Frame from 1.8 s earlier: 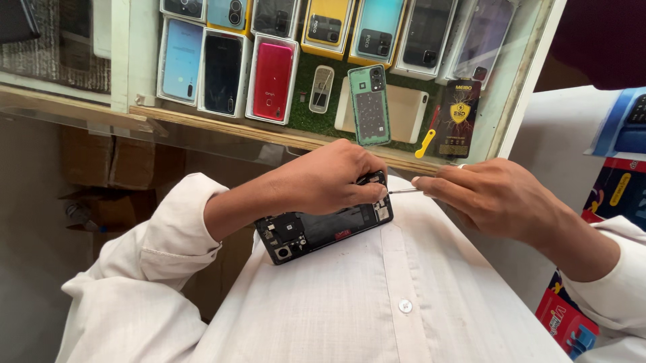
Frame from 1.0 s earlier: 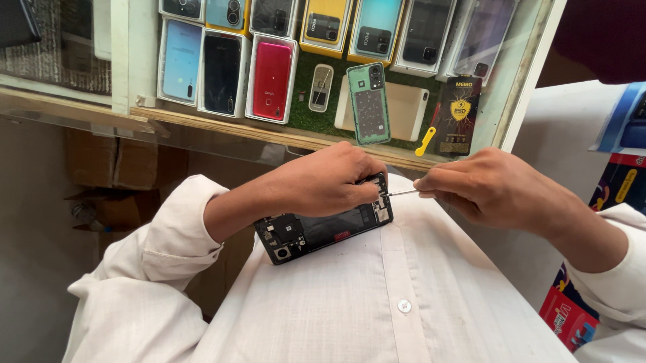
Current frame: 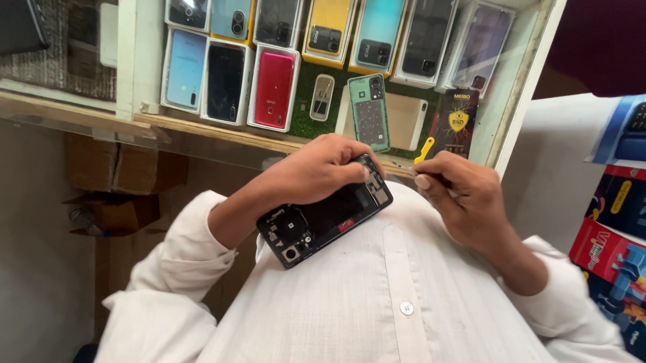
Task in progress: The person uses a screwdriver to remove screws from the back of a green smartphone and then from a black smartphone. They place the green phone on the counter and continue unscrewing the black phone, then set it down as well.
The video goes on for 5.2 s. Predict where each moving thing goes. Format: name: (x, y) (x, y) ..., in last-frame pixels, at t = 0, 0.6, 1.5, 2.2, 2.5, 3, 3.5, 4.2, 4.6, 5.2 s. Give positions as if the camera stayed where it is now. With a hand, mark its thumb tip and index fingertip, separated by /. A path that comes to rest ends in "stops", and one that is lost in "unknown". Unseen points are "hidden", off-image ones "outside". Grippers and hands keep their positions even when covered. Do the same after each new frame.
black smartphone with exposed internals: (324, 214) (270, 134) (271, 92) (266, 109) stops
thin metal tweezers: (414, 172) (414, 159) (418, 143) (376, 142) (352, 137) (381, 143) (386, 150) (389, 156) stops
yellow-handled blade tool: (425, 150) (425, 150) hidden hidden (422, 159) (436, 141) (436, 148) (438, 161) (436, 160) hidden
left hand: (367, 174)/(377, 177) (262, 97)/(266, 90) (282, 88)/(261, 63) (378, 121)/(387, 123) (359, 122)/(371, 121) (390, 135)/(409, 137) (381, 158)/(400, 158) (387, 161)/(404, 160) (387, 161)/(391, 112) (390, 158)/(388, 144)
right hand: (420, 175)/(417, 170) (413, 161)/(411, 159) (417, 144)/(419, 142) (376, 129)/(381, 117) (417, 132)/(429, 127) (429, 138)/(433, 139) (429, 151)/(429, 147) (412, 166)/(412, 157) (416, 169)/(412, 159) (418, 152)/(413, 145)

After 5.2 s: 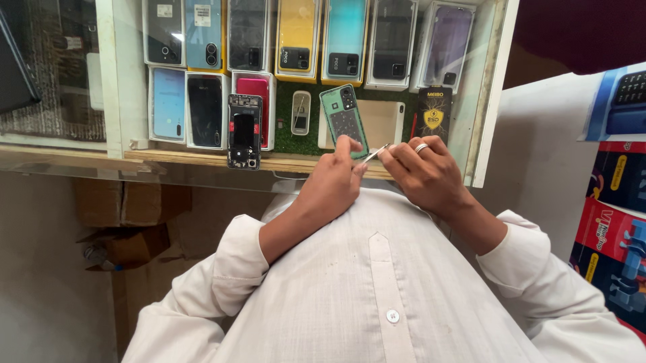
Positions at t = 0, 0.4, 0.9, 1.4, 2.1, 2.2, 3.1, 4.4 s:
thin metal tweezers: (366, 159) (372, 158) (379, 162) (349, 164) (380, 158) (381, 159) (383, 155) (407, 156)
left hand: (365, 164)/(362, 151) (374, 156)/(366, 179) (377, 165)/(356, 188) (351, 172)/(329, 197) (381, 168)/(371, 197) (382, 170)/(372, 198) (384, 166)/(384, 180) (409, 166)/(394, 192)
right hand: (391, 156)/(384, 150) (394, 157)/(389, 150) (411, 151)/(406, 148) (417, 145)/(420, 143) outside outside (390, 144)/(388, 144) (435, 130)/(422, 131)

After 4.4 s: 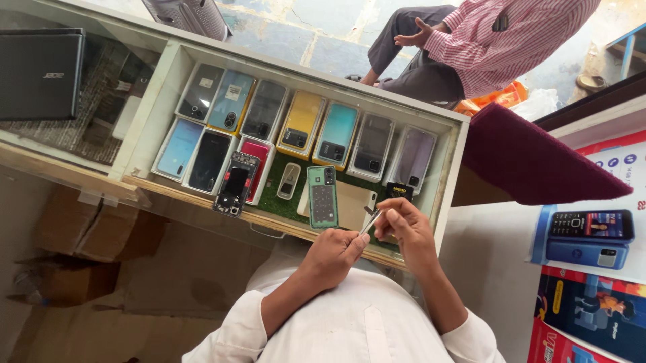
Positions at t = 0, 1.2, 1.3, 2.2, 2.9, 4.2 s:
thin metal tweezers: (366, 228) (341, 206) (344, 211) (353, 210) (352, 204) (356, 190)
yellow-handled blade tool: (383, 219) (373, 213) (372, 213) hidden hidden (365, 202)
left hand: (367, 236)/(351, 258) (339, 213)/(322, 237) (342, 217)/(322, 238) (347, 220)/(332, 236) (346, 204)/(349, 209) (351, 194)/(349, 214)
right hand: (393, 214)/(383, 212) (373, 204)/(376, 222) (367, 210)/(370, 211) (389, 205)/(385, 207) (367, 202)/(368, 198) (361, 195)/(363, 203)

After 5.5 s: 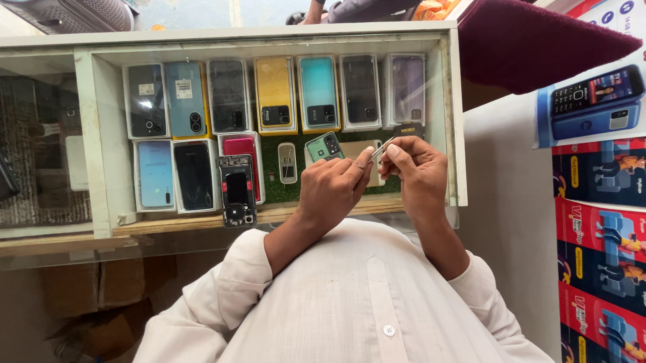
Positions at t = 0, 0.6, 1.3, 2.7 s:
left hand: (371, 167)/(372, 148) (369, 170)/(375, 150) (379, 172)/(379, 158) (373, 171)/(372, 183)
right hand: (393, 147)/(388, 147) (393, 148)/(390, 148) (395, 147)/(394, 150) (388, 148)/(379, 156)

